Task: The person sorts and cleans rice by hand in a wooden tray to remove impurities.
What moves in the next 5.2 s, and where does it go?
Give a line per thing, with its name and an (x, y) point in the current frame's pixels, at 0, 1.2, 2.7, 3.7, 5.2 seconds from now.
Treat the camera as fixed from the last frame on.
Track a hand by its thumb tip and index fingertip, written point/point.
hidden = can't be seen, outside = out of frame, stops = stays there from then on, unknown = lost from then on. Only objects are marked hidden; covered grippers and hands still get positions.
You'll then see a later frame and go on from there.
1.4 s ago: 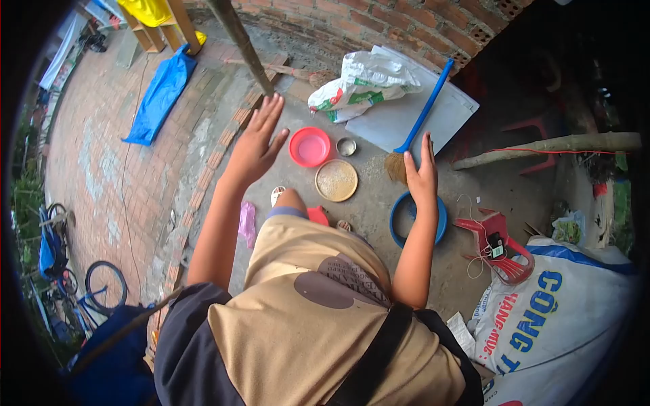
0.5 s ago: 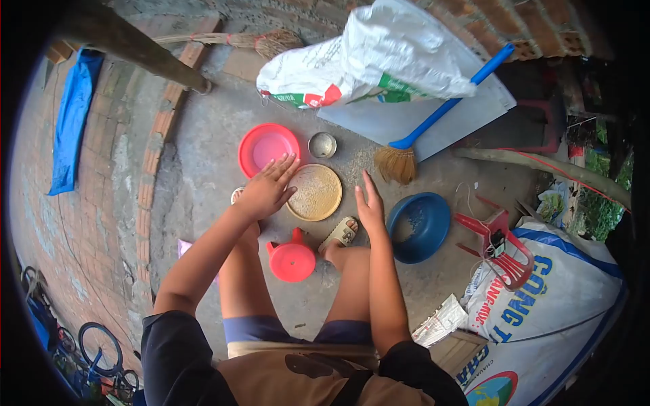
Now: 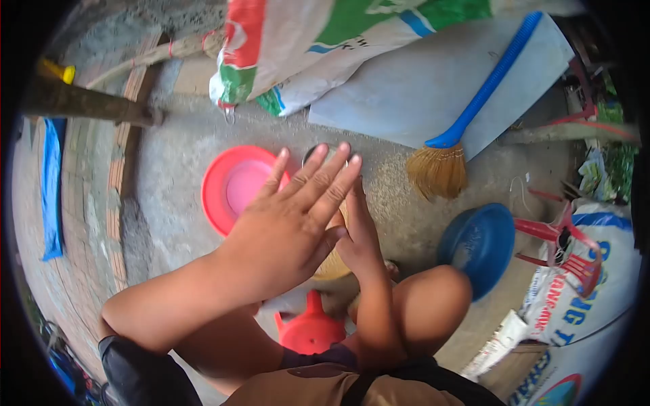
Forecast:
round woven bamboo tray of rice: (331, 259) (331, 259) (327, 240) stops
left hand: (329, 227)/(345, 159) (341, 338)/(343, 281) (301, 215)/(297, 201) (300, 216)/(296, 200) (287, 216)/(284, 219)
right hand: (335, 208)/(354, 169) (357, 239)/(371, 236) (359, 226)/(371, 229) (353, 226)/(356, 225) (379, 230)/(377, 231)

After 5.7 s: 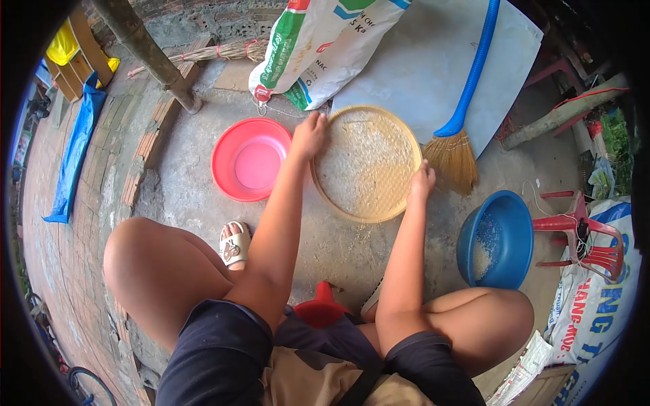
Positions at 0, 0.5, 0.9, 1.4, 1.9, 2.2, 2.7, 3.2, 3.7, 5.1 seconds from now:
round woven bamboo tray of rice: (366, 163) (351, 144) (373, 143) (364, 148) (361, 147) (351, 149) (351, 154) (362, 162) (352, 203) (343, 213)
left hand: (324, 114)/(320, 120) (297, 93)/(301, 101) (320, 93)/(323, 94) (311, 101)/(314, 104) (309, 99)/(312, 104) (302, 102)/(309, 105) (298, 112)/(306, 116) (312, 123)/(313, 125) (312, 181)/(306, 184) (346, 196)/(344, 176)
right hand: (427, 161)/(421, 166) (420, 135)/(414, 141) (441, 135)/(434, 136) (429, 136)/(422, 138) (424, 134)/(418, 138) (415, 139)/(410, 142) (412, 136)/(409, 141) (417, 146)/(416, 152) (398, 183)/(398, 191) (357, 193)/(363, 184)

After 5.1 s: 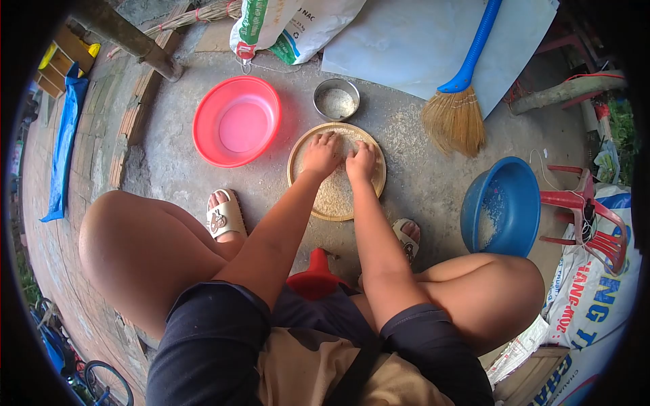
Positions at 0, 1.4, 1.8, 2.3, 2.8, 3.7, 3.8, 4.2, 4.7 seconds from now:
left hand: (340, 155)/(337, 134) (335, 112)/(333, 109) (353, 139)/(356, 137) (357, 139)/(361, 138) (356, 135)/(362, 134) (350, 123)/(341, 117) (348, 126)/(341, 123) (297, 80)/(266, 69) (323, 109)/(324, 112)
right hand: (353, 151)/(359, 142) (416, 134)/(416, 140) (371, 133)/(365, 132) (365, 134)/(358, 132) (362, 126)/(354, 123) (373, 116)/(350, 110) (373, 116)/(350, 112) (342, 136)/(361, 115) (383, 158)/(390, 151)

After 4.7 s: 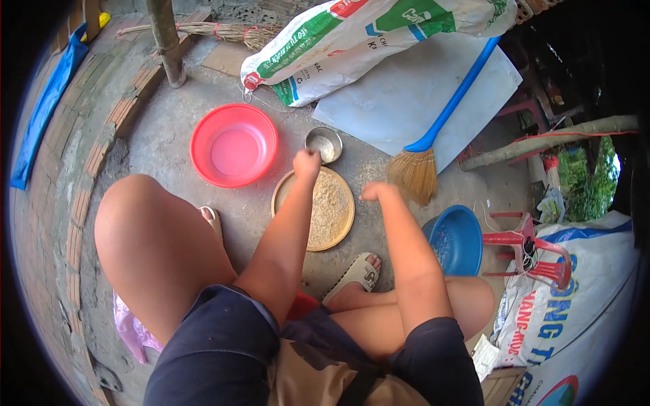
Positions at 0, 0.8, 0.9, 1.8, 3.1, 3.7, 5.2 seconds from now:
left hand: (317, 152)/(315, 155) (309, 188)/(313, 191) (311, 186)/(319, 188) (294, 170)/(302, 175) (299, 159)/(307, 162) (291, 164)/(300, 167) (289, 170)/(298, 171)
right hand: (358, 200)/(363, 195) (323, 198)/(325, 196) (311, 187)/(312, 185) (332, 186)/(334, 182) (324, 163)/(324, 163) (316, 178)/(316, 176) (319, 197)/(321, 191)

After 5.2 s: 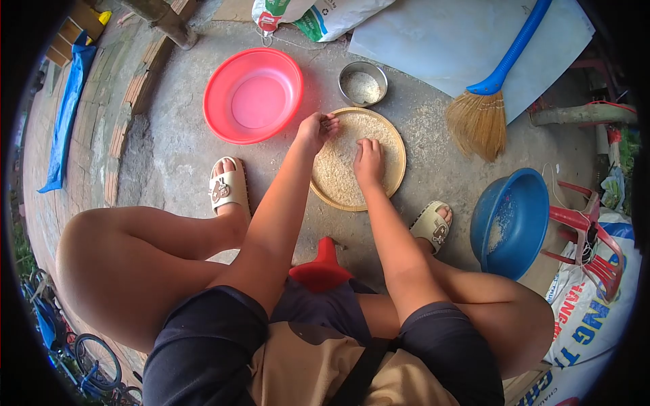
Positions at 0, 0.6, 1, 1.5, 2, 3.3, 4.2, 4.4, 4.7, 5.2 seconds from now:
left hand: (321, 115)/(332, 116) (322, 116)/(332, 118) (326, 114)/(336, 116) (318, 117)/(330, 118) (332, 106)/(339, 110) (325, 105)/(335, 113) (317, 112)/(330, 115) (308, 110)/(321, 109) (319, 115)/(331, 117) (314, 111)/(325, 112)
right hand: (358, 147)/(361, 140) (367, 137)/(373, 127) (327, 127)/(326, 123) (360, 126)/(361, 122) (359, 111)/(344, 110) (365, 136)/(364, 134) (332, 121)/(329, 114) (369, 132)/(380, 125) (369, 120)/(368, 117) (380, 148)/(389, 140)

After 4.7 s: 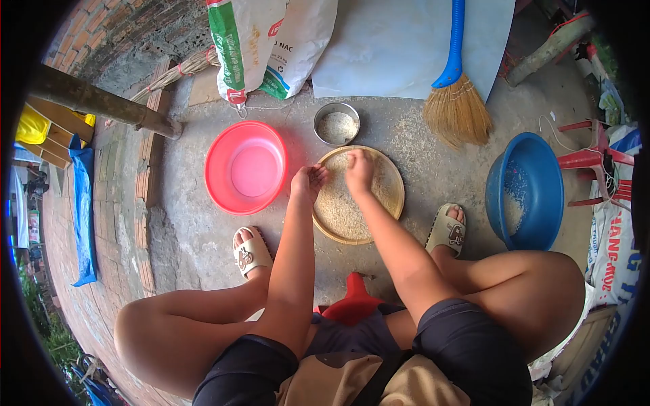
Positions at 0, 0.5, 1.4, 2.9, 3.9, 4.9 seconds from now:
left hand: (308, 167)/(319, 165) (302, 165)/(313, 162) (351, 157)/(351, 163) (312, 163)/(322, 162) (308, 164)/(318, 163) (307, 159)/(318, 157)
right hand: (352, 156)/(351, 154) (372, 178)/(377, 167) (352, 152)/(336, 154) (319, 166)/(316, 161) (367, 168)/(367, 165) (311, 161)/(311, 159)

